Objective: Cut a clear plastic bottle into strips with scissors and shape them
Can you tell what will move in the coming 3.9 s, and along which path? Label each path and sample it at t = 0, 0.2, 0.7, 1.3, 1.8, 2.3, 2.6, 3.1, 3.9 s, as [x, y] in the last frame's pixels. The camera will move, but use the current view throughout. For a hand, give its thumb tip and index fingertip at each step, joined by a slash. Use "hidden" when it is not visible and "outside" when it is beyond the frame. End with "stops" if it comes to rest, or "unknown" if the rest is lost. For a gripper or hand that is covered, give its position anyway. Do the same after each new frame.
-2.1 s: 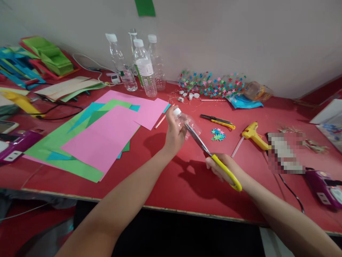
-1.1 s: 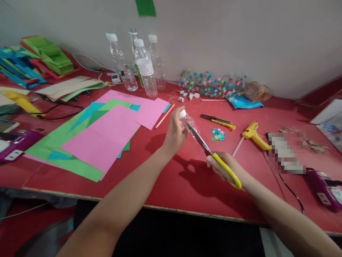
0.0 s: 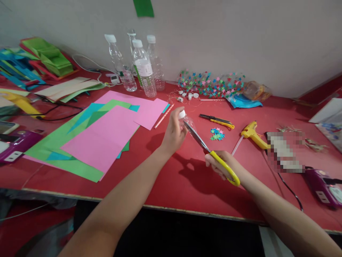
clear plastic bottle top with white cap: [185, 124] [185, 124] [188, 127] [199, 138] [199, 138] [193, 133] [173, 120] [179, 120] [179, 121]
yellow-handled scissors: [211, 152] [211, 151] [219, 143] [218, 145] [219, 145] [215, 150] [212, 155] stops
left hand: [187, 124]/[183, 108] [188, 125]/[183, 109] [194, 127]/[182, 113] [203, 135]/[197, 123] [199, 137]/[198, 119] [199, 129]/[191, 120] [176, 114]/[169, 112] [182, 116]/[171, 109] [184, 116]/[172, 108]
right hand: [201, 157]/[209, 167] [202, 156]/[209, 166] [206, 149]/[215, 155] [207, 147]/[218, 153] [207, 147]/[219, 154] [204, 154]/[216, 158] [203, 162]/[215, 165] stops

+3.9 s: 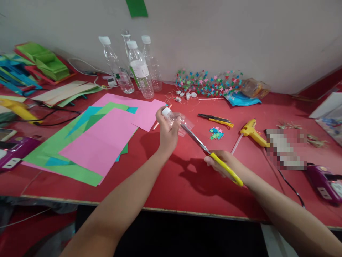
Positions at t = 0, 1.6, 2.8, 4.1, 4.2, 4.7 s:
clear plastic bottle top with white cap: [177, 121] [184, 123] [185, 125] [184, 125] [172, 117] [195, 136]
yellow-handled scissors: [211, 154] [212, 154] [212, 153] [210, 151] [209, 153] [215, 145]
left hand: [181, 117]/[170, 108] [187, 121]/[175, 109] [188, 126]/[181, 107] [185, 123]/[178, 108] [179, 118]/[168, 106] [199, 136]/[197, 116]
right hand: [201, 161]/[212, 167] [201, 158]/[211, 167] [201, 157]/[212, 167] [200, 156]/[208, 167] [199, 159]/[210, 167] [205, 148]/[217, 152]

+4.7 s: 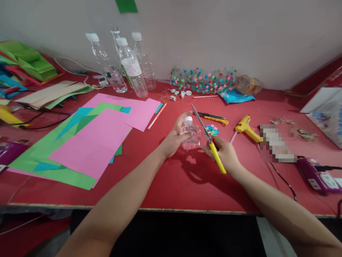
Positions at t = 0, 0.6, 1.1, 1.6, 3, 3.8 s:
clear plastic bottle top with white cap: [190, 134] [192, 139] [192, 140] [192, 142] [191, 137] [193, 136]
yellow-handled scissors: [211, 142] [207, 146] [206, 149] [203, 149] [203, 146] [206, 140]
left hand: [194, 134]/[191, 114] [194, 135]/[193, 119] [198, 137]/[193, 124] [199, 136]/[196, 132] [196, 132]/[193, 128] [194, 128]/[191, 120]
right hand: [201, 146]/[212, 149] [200, 148]/[214, 151] [203, 151]/[211, 152] [203, 154]/[209, 153] [204, 147]/[207, 148] [203, 142]/[213, 147]

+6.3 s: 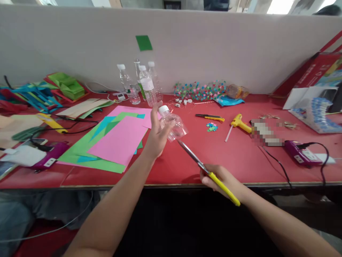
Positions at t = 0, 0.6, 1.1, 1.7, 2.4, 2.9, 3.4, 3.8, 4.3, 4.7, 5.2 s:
clear plastic bottle top with white cap: [173, 124] [162, 124] [172, 129] [173, 130] [173, 130] [173, 129] [176, 132] [177, 133] stops
yellow-handled scissors: [209, 173] [203, 168] [206, 169] stops
left hand: [174, 122]/[162, 104] [162, 121]/[147, 108] [178, 129]/[160, 112] [178, 130]/[162, 112] [178, 130]/[163, 113] [177, 130]/[163, 113] [179, 137]/[166, 115] [180, 139]/[169, 116] [184, 141]/[172, 118] [182, 140]/[170, 117] [184, 143]/[171, 117]
right hand: [199, 179]/[207, 182] [191, 174]/[205, 177] [194, 176]/[208, 180] [197, 181]/[205, 183] [196, 176]/[208, 182] stops

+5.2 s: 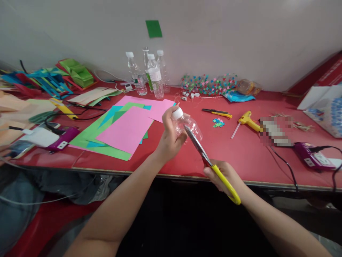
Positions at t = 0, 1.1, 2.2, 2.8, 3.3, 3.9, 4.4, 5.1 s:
clear plastic bottle top with white cap: [187, 127] [186, 125] [185, 125] [183, 124] [191, 130] [190, 130] [191, 134] [188, 131]
yellow-handled scissors: [212, 166] [213, 163] [212, 161] [213, 142] [210, 141] [209, 135] [202, 140] [203, 141]
left hand: [191, 136]/[180, 108] [187, 133]/[183, 111] [183, 130]/[183, 111] [184, 130]/[177, 107] [192, 128]/[187, 114] [189, 129]/[186, 116] [197, 131]/[189, 119] [193, 128]/[182, 115]
right hand: [200, 168]/[213, 177] [203, 166]/[211, 175] [200, 166]/[210, 176] [202, 143]/[207, 153] [198, 142]/[207, 150] [200, 138]/[208, 145] [198, 142]/[207, 147] [195, 143]/[207, 149]

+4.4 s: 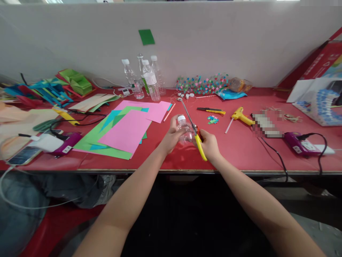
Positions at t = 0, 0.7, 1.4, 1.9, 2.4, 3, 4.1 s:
clear plastic bottle top with white cap: [186, 130] [183, 128] [169, 118] stops
yellow-handled scissors: [196, 135] [197, 136] [199, 148] stops
left hand: [190, 127]/[183, 117] [187, 124]/[177, 113] [173, 115]/[161, 107] stops
right hand: [192, 138]/[201, 141] [190, 138]/[201, 143] [191, 153]/[199, 160] [190, 150]/[197, 159] stops

